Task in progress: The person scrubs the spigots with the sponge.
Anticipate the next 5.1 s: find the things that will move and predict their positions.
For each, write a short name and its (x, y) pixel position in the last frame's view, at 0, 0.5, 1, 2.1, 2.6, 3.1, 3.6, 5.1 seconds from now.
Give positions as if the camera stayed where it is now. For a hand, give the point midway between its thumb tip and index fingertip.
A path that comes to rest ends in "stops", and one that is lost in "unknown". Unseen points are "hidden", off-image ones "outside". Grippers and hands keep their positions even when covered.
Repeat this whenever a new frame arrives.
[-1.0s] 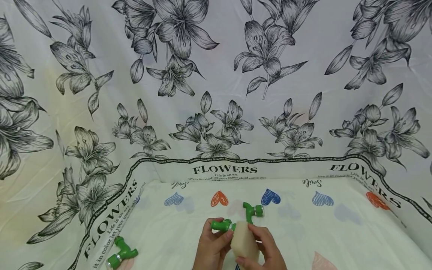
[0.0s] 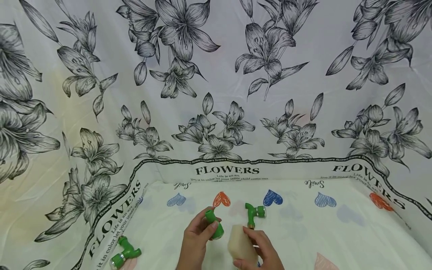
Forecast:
beige sponge: (241, 244) (256, 240) (261, 240) (299, 243) (310, 247) (309, 255) (301, 251) (267, 233)
green spigot: (214, 223) (163, 209) (153, 229) (152, 233) stops
green spigot: (253, 213) (253, 213) (253, 213) (253, 213) (253, 213) (261, 212) (253, 206) (250, 234)
left hand: (211, 215) (163, 212) (150, 235) (210, 195) (253, 198) (263, 212) (253, 196) (244, 220)
right hand: (234, 240) (247, 236) (251, 236) (292, 238) (302, 243) (300, 251) (293, 247) (258, 228)

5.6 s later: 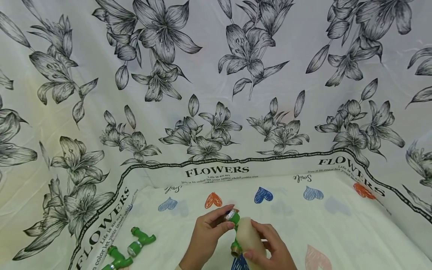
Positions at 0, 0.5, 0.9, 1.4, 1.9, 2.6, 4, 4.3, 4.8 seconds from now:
beige sponge: (249, 238) (249, 241) (259, 231) (251, 237) (246, 245) (248, 241) (245, 245) (250, 242) (253, 239)
green spigot: (236, 229) (237, 221) (240, 233) (237, 229) (237, 220) (236, 221) (234, 222) (236, 223) (238, 226)
left hand: (231, 216) (232, 216) (233, 218) (231, 217) (229, 216) (231, 218) (228, 216) (225, 218) (228, 225)
right hand: (242, 235) (241, 238) (249, 227) (243, 233) (237, 244) (240, 239) (237, 241) (243, 238) (246, 235)

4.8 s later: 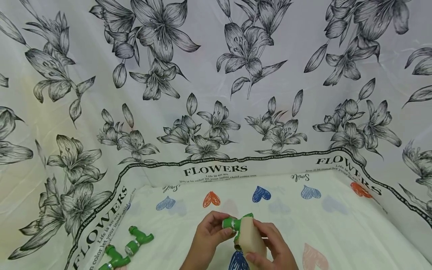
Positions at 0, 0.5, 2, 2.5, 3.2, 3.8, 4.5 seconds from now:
beige sponge: (251, 238) (258, 227) (253, 229) (259, 224) (246, 236) (247, 235) (252, 229)
right hand: (244, 234) (252, 225) (245, 226) (250, 221) (239, 232) (240, 232) (243, 226)

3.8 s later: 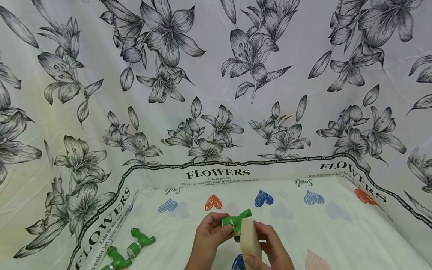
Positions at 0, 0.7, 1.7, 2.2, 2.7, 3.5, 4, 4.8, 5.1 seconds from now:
green spigot: (236, 223) (238, 227) (238, 226) (237, 222) (237, 226) (236, 231) (237, 222) (239, 234) (235, 233)
left hand: (226, 221) (226, 226) (225, 227) (233, 230) (238, 240) (239, 240) (236, 239) (239, 243) (236, 241)

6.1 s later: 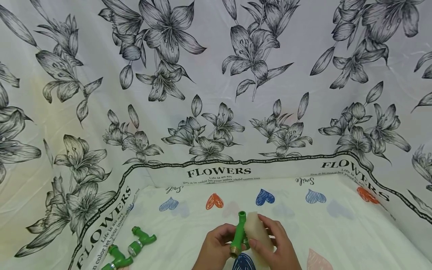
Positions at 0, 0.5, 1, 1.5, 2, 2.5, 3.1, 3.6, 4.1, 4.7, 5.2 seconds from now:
beige sponge: (257, 231) (248, 241) (250, 240) (255, 238) (249, 240) (249, 241) (252, 238) (248, 243) (255, 240) (246, 246) (250, 243)
green spigot: (240, 233) (235, 226) (232, 223) (237, 224) (235, 216) (235, 217) (237, 217) (236, 215) (242, 223) (238, 219) (238, 221)
left hand: (240, 240) (236, 237) (236, 232) (238, 234) (234, 228) (235, 230) (234, 230) (235, 230) (238, 234) (234, 228) (234, 230)
right hand: (247, 226) (240, 238) (242, 237) (246, 230) (243, 238) (241, 238) (245, 234) (240, 241) (247, 232) (238, 243) (243, 238)

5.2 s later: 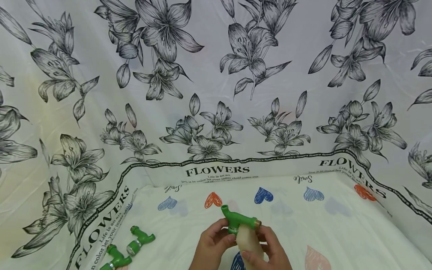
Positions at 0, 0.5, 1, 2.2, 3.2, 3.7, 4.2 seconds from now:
beige sponge: (248, 241) (252, 244) (248, 240) (251, 235) (255, 232) (248, 237) (247, 238)
green spigot: (237, 220) (239, 224) (229, 224) (225, 227) (227, 231) (224, 228) (223, 228)
left hand: (233, 229) (231, 227) (227, 223) (224, 223) stops
right hand: (242, 236) (243, 235) (240, 236) (245, 228) (249, 225) (242, 231) (241, 233)

